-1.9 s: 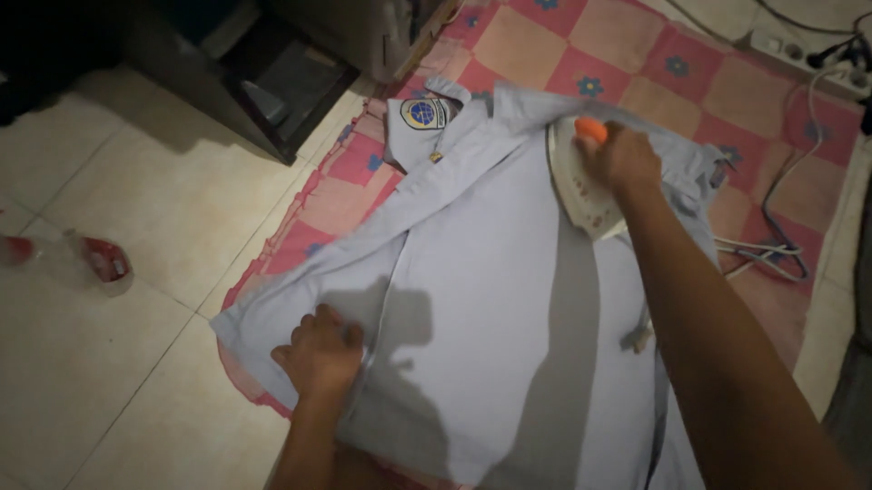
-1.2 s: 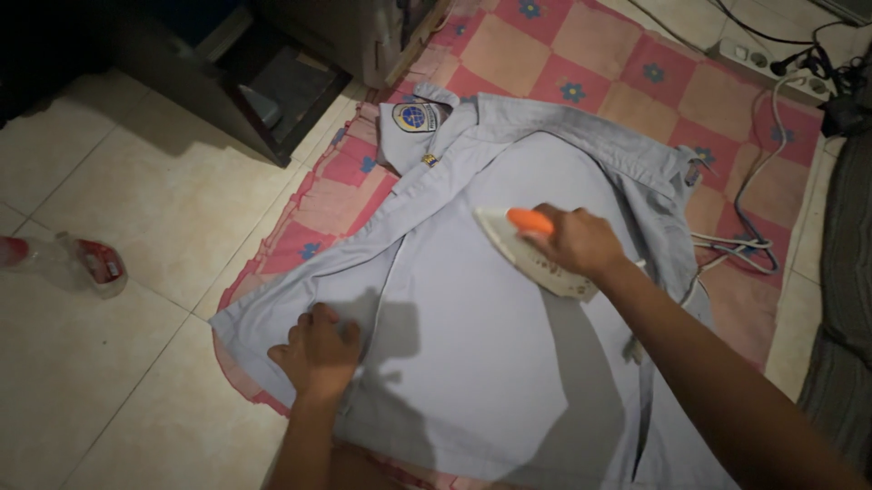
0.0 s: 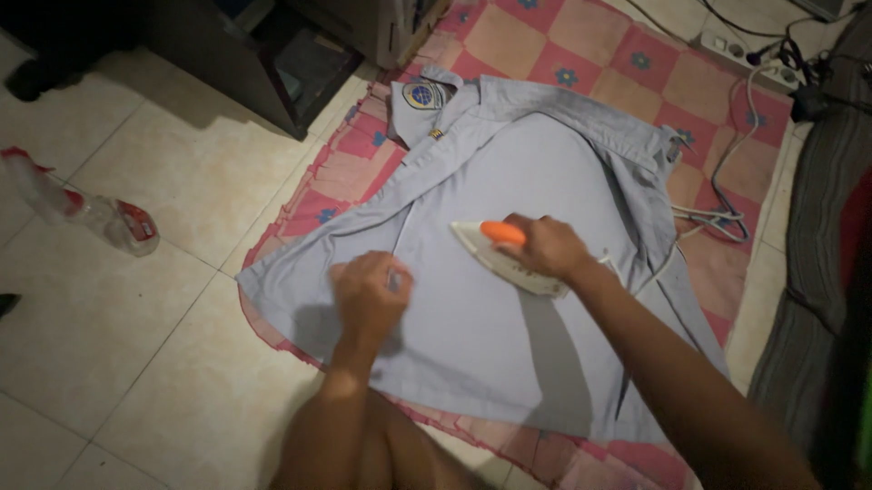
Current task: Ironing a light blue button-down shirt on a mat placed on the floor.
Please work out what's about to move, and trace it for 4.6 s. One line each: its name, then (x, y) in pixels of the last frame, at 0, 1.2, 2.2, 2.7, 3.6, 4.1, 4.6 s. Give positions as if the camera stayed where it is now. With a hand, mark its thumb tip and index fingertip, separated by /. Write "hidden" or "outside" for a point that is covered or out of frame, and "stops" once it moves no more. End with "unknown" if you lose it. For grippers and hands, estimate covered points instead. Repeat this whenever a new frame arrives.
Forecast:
white iron with orange handle: (511, 256) (493, 286) (449, 327) (461, 320) (573, 219) (565, 307) (588, 362)
left hand: (403, 270)/(399, 276) (434, 431)/(430, 410) (338, 285)/(331, 281) (337, 319)/(306, 313) (349, 298)/(331, 299) (358, 298)/(345, 298) (355, 299)/(341, 299)
right hand: (496, 247)/(504, 227) (480, 279)/(491, 256) (436, 323)/(442, 295) (442, 314)/(456, 290) (563, 199)/(576, 186) (556, 295)/(572, 282) (576, 343)/(601, 338)

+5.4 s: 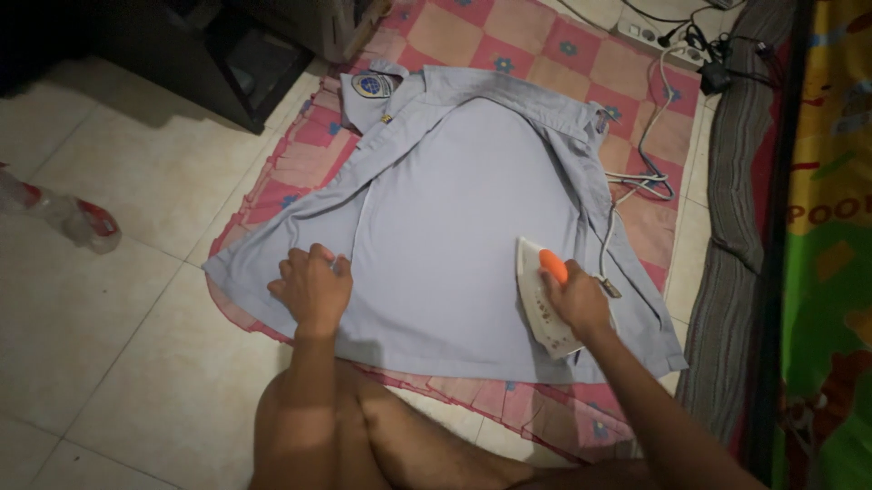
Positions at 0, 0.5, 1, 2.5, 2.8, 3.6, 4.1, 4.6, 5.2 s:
white iron with orange handle: (549, 295) (556, 259) (568, 210) (523, 190) (490, 247) (501, 207) (535, 112) (532, 150) (507, 267)
left hand: (340, 260)/(326, 258) (338, 255)/(321, 254) (341, 253)/(326, 254) (347, 252)/(332, 251) (343, 253)/(327, 253) (346, 249)/(333, 249) (352, 247)/(338, 243) (349, 249)/(335, 246) (346, 251)/(331, 249)
right hand: (543, 273)/(562, 272) (551, 234)/(573, 241) (574, 176)/(596, 188) (508, 176)/(522, 169) (472, 240)/(483, 227) (488, 204)/(504, 188) (523, 90)/(543, 82) (521, 134)/(538, 126) (494, 266)/(505, 249)

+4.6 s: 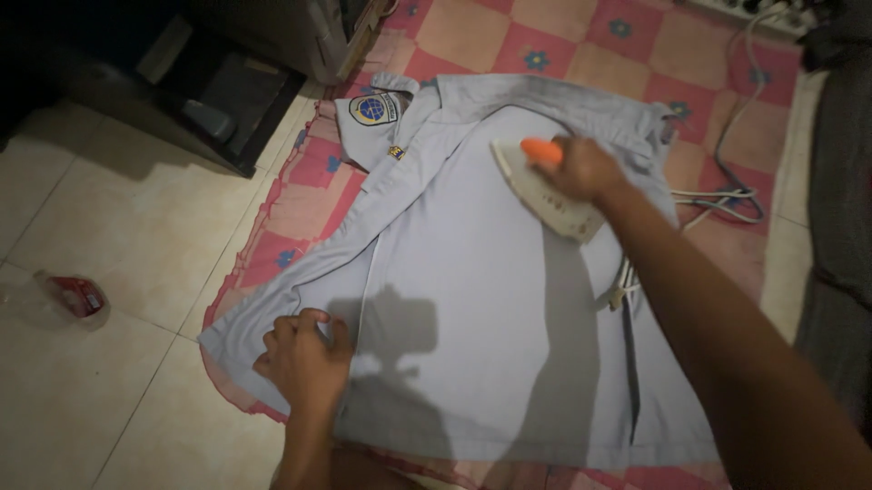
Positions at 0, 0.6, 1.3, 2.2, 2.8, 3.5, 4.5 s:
white iron with orange handle: (548, 188) (522, 353) (684, 205) (864, 281) (829, 252) (851, 277) (851, 277)
light blue button-down shirt: (484, 272) (484, 272) (484, 272) (484, 272) (484, 272) (479, 261) (631, 160)
left hand: (339, 324)/(323, 321) (336, 326)/(320, 324) (333, 336)/(320, 331) (459, 365)/(464, 317) (460, 370)/(465, 320) (445, 121)/(449, 54) unknown
right hand: (534, 167)/(555, 153) (508, 336)/(521, 309) (698, 213)/(688, 211) (816, 290)/(836, 290) (779, 263)/(811, 267) (616, 135)/(637, 92) outside

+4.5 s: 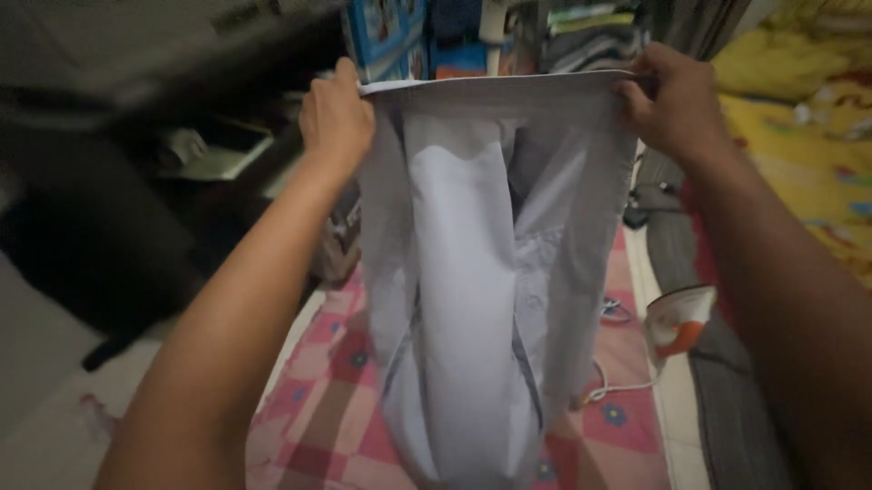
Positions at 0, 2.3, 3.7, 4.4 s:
light blue button-down shirt: (484, 259) (478, 180) (435, 351) (452, 347)
left hand: (356, 97)/(349, 80) outside (318, 381)/(320, 362) (274, 404)/(251, 405)

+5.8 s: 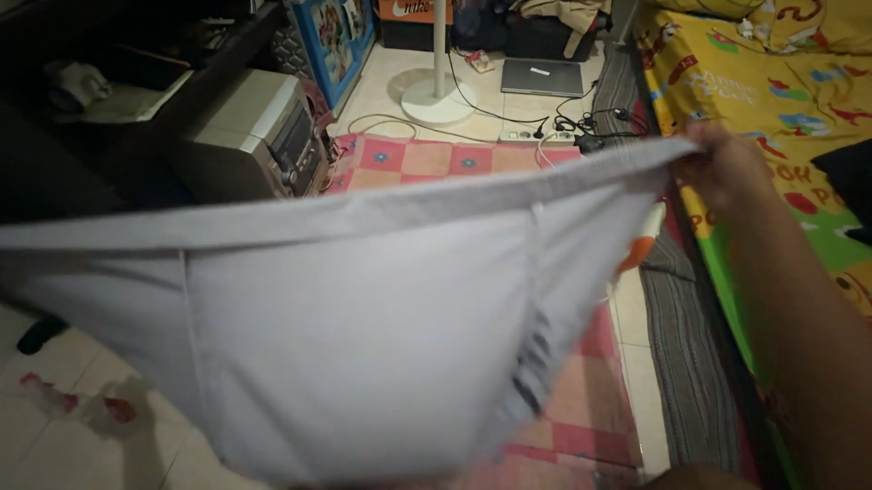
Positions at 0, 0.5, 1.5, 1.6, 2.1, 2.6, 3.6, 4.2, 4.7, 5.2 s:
light blue button-down shirt: (375, 320) (389, 229) (390, 304) (390, 301) (398, 304) (398, 304) (397, 312) stops
white iron power cord: (551, 220) (551, 220) (553, 230) (555, 230) (561, 233) (560, 238) (562, 231) stops
right hand: (705, 129)/(700, 132) (695, 184)/(692, 188) (600, 310)/(597, 298) (616, 314)/(614, 304) (651, 305)/(659, 304) (599, 289)/(608, 295) (620, 338)/(634, 322) (621, 351)/(620, 324) (532, 403)/(526, 386) (545, 416)/(538, 404)

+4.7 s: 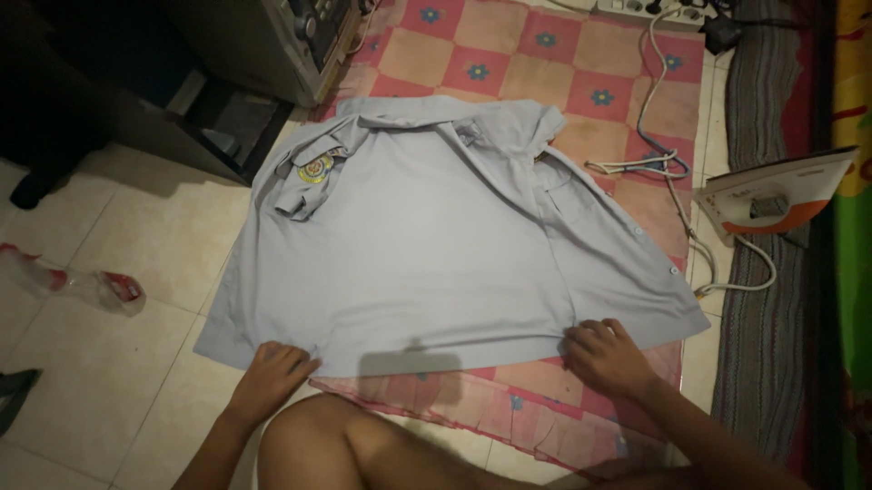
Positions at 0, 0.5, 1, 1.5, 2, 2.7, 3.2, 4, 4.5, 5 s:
white iron with orange handle: (771, 196) (771, 196) (771, 196) (771, 196) (771, 196) (771, 196) (777, 163) (529, 302) (561, 309) (580, 323)
left hand: (298, 376)/(317, 358) (295, 385)/(310, 364) (431, 390)/(438, 382) (417, 380)/(420, 377) (415, 388)/(415, 389) (521, 385)/(544, 338) (526, 423)/(546, 384) (377, 323)/(389, 316) (388, 316)/(394, 307) (385, 313)/(383, 307)
right hand: (572, 362)/(570, 344) (582, 377)/(578, 363) (554, 381)/(551, 370) (549, 387)/(541, 374) (588, 332)/(584, 315) (640, 285)/(665, 260) (777, 172)/(802, 169) (517, 274)/(513, 251) (555, 281)/(556, 260) (567, 307)/(568, 283)

